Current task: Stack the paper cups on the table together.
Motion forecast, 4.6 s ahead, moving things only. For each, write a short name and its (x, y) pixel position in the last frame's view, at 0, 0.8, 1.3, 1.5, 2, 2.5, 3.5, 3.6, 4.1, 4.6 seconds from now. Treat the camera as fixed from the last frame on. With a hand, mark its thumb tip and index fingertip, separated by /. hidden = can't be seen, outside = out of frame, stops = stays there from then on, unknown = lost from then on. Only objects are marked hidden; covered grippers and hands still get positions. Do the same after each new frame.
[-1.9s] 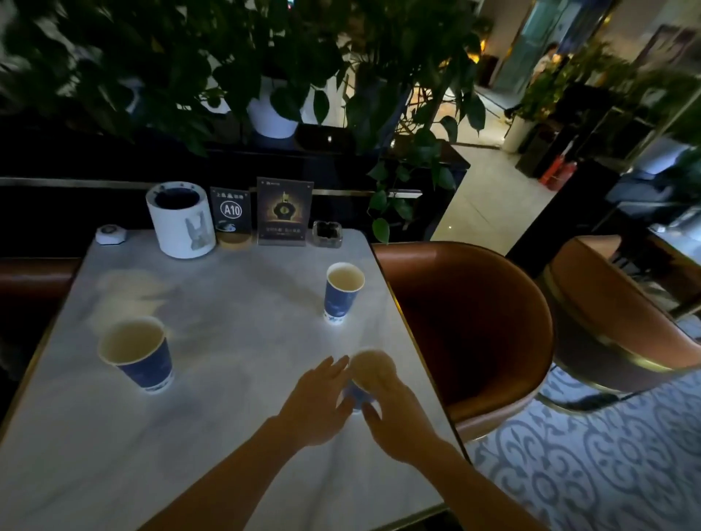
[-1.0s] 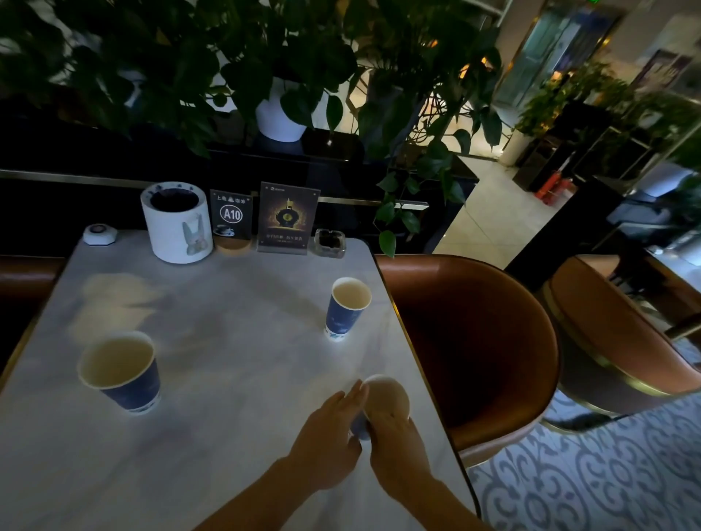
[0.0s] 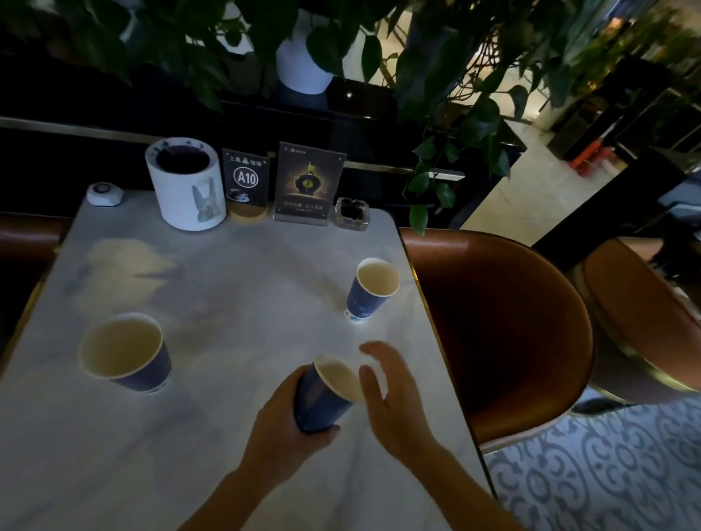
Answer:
blue paper cup: (325, 395) (298, 391) (294, 393) (295, 398) (286, 431) (276, 466) (281, 476) (279, 476) (283, 465) (281, 461)
blue paper cup: (370, 289) (376, 296) (377, 304) (378, 313) (372, 351) (339, 400) (309, 439) (307, 441) (303, 421) (304, 416)
left hand: (342, 433)/(323, 372) (318, 420)/(287, 366) (315, 422)/(284, 367) (315, 427)/(285, 372) (305, 464)/(281, 407) (298, 497)/(268, 429) (320, 517)/(294, 425) (319, 518)/(292, 424) (309, 489)/(282, 415) (234, 476)/(217, 400)
right hand: (360, 368)/(360, 347) (359, 314)/(359, 298) (367, 327)/(360, 325) (369, 341)/(361, 335) (378, 369)/(378, 369) (367, 422)/(365, 418) (290, 464)/(295, 474) (285, 467)/(294, 477) (263, 488)/(330, 389) (262, 477)/(310, 395)

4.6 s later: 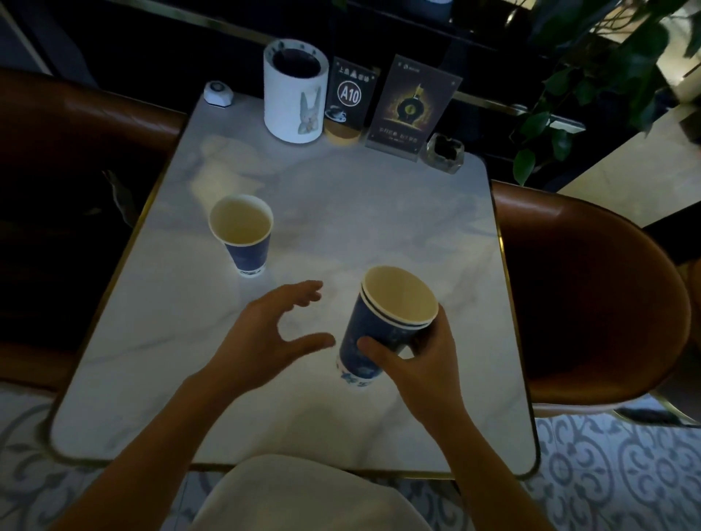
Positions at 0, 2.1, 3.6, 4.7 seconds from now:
blue paper cup: (380, 337) (383, 369) (380, 399) (440, 402)
blue paper cup: (389, 317) (378, 358) (378, 388) (446, 391)
blue paper cup: (243, 233) (361, 317) (371, 371) (447, 378)
left hand: (334, 341)/(322, 281) (349, 309)/(349, 317) (383, 372)/(376, 319) (427, 402)/(426, 357)
right hand: (361, 347)/(405, 295) (378, 396)/(381, 379) (351, 421)/(358, 349) (424, 412)/(464, 360)

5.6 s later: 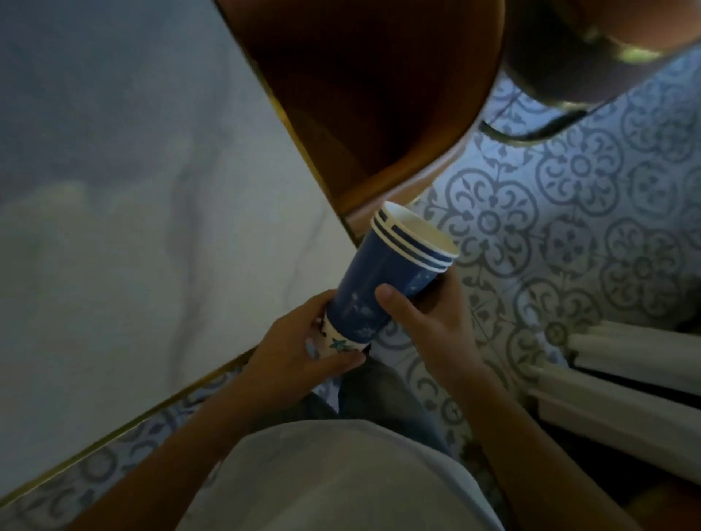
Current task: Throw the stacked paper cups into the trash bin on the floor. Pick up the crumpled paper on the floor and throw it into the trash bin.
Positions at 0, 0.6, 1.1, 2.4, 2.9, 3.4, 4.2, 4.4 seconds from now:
blue paper cup: (378, 285) (436, 306) (408, 314) (412, 297) (412, 291) (412, 291) hidden hidden
blue paper cup: (386, 274) (445, 303) (415, 314) (414, 296) (414, 292) (414, 292) hidden hidden
blue paper cup: (394, 262) (454, 300) (421, 315) (416, 297) (416, 292) (416, 292) hidden hidden
left hand: (367, 353)/(350, 295) (416, 339)/(413, 301) (385, 305)/(375, 299) (382, 314)/(383, 319) (320, 341)/(321, 342) (254, 426)/(255, 424) (221, 389)/(219, 385) (213, 382)/(209, 378)
right hand: (374, 286)/(407, 242) (479, 298)/(482, 290) (433, 317)/(436, 313) (418, 300)/(411, 299) (408, 353)/(406, 354) (319, 387)/(316, 385) (260, 357)/(257, 353) (246, 357)/(236, 354)

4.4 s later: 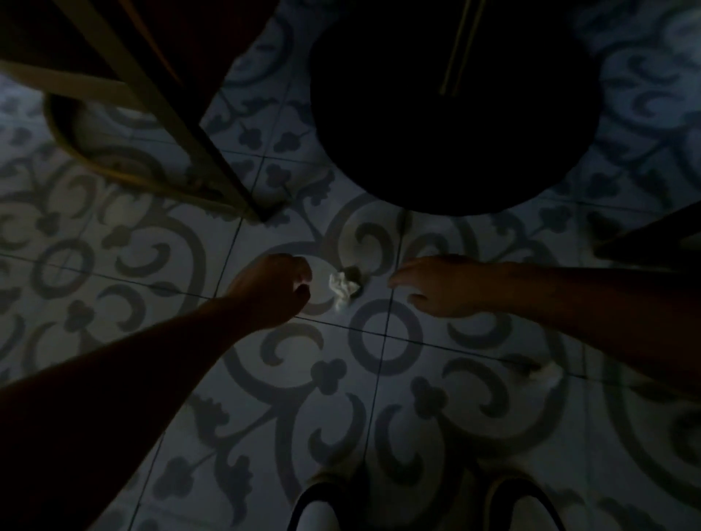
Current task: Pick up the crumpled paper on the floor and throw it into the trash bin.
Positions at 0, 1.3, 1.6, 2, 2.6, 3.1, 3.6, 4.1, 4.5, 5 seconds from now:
crumpled white paper: (344, 287) (365, 303) (382, 307) (403, 294) (430, 301) (426, 300) (426, 299) (445, 297) (438, 297) (419, 299)
crumpled white paper: (545, 376) (545, 376) (545, 376) (545, 376) (547, 381) (531, 372) (475, 295) (462, 286) (434, 287) hidden
left hand: (309, 284)/(308, 274) (367, 314)/(378, 298) (398, 308)/(407, 293) (427, 286)/(432, 274) (444, 296)/(454, 289) (445, 297)/(452, 293) (446, 292)/(450, 294) (455, 272)/(470, 293) (466, 261)/(469, 284) (459, 263)/(451, 287)
right hand: (403, 294)/(385, 275) (505, 339)/(493, 323) (547, 370)/(522, 344) (564, 384)/(538, 362) (556, 399)/(544, 392) (551, 381)/(565, 392) (495, 312)/(477, 298) (485, 301)/(469, 279) (472, 321)/(450, 293) (464, 330)/(436, 293)

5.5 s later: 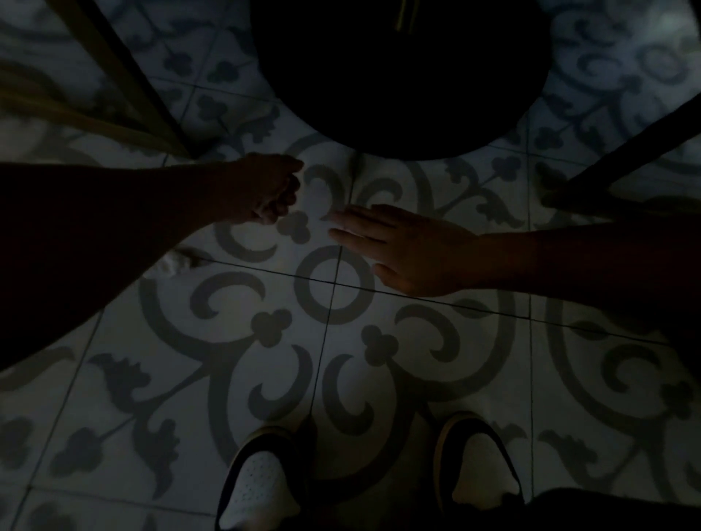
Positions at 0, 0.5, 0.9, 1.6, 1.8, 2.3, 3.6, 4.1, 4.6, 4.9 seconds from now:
crumpled white paper: (266, 210) (61, 322) (42, 348) (72, 326) (76, 323) (72, 324) (343, 249) (261, 338) outside hidden
crumpled white paper: hidden hidden hidden hidden hidden hidden (362, 244) (282, 325) outside hidden
crumpled white paper: (173, 263) (173, 263) (173, 263) (173, 263) (173, 263) (175, 262) (432, 305) (408, 350) (323, 501) hidden
left hand: (300, 164)/(290, 186) (85, 254)/(88, 288) (62, 284)/(73, 315) (101, 264)/(109, 296) (106, 261)/(116, 292) (102, 261)/(110, 292) (381, 222)/(378, 247) unknown
right hand: (375, 264)/(338, 228) (209, 288)/(163, 252) (223, 304)/(183, 268) (225, 299)/(184, 267) (229, 289)/(194, 260) (201, 288)/(176, 264) (393, 277)/(405, 307) (367, 300)/(367, 344) (278, 375)/(253, 476) unknown

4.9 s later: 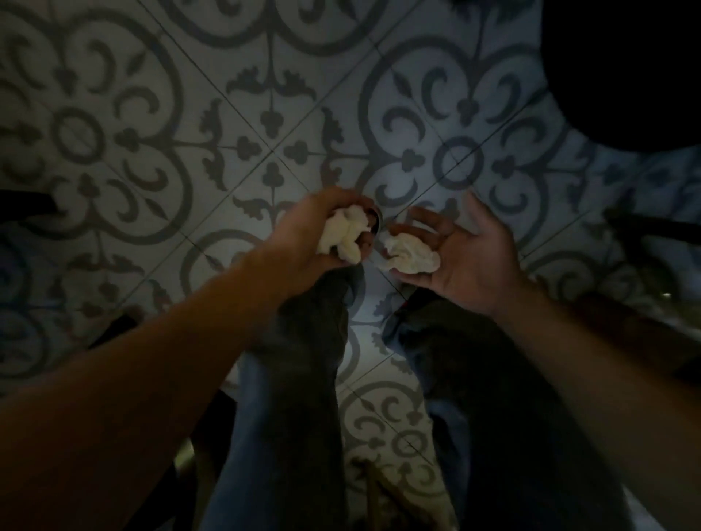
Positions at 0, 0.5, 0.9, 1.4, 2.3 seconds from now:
crumpled white paper: (338, 234) (389, 229) outside outside outside
crumpled white paper: (354, 222) (430, 204) outside outside outside
crumpled white paper: (409, 254) (590, 225) outside outside outside
left hand: (360, 200)/(367, 205) (435, 143)/(456, 155) outside outside outside
right hand: (463, 196)/(410, 217) outside/(564, 151) outside outside outside

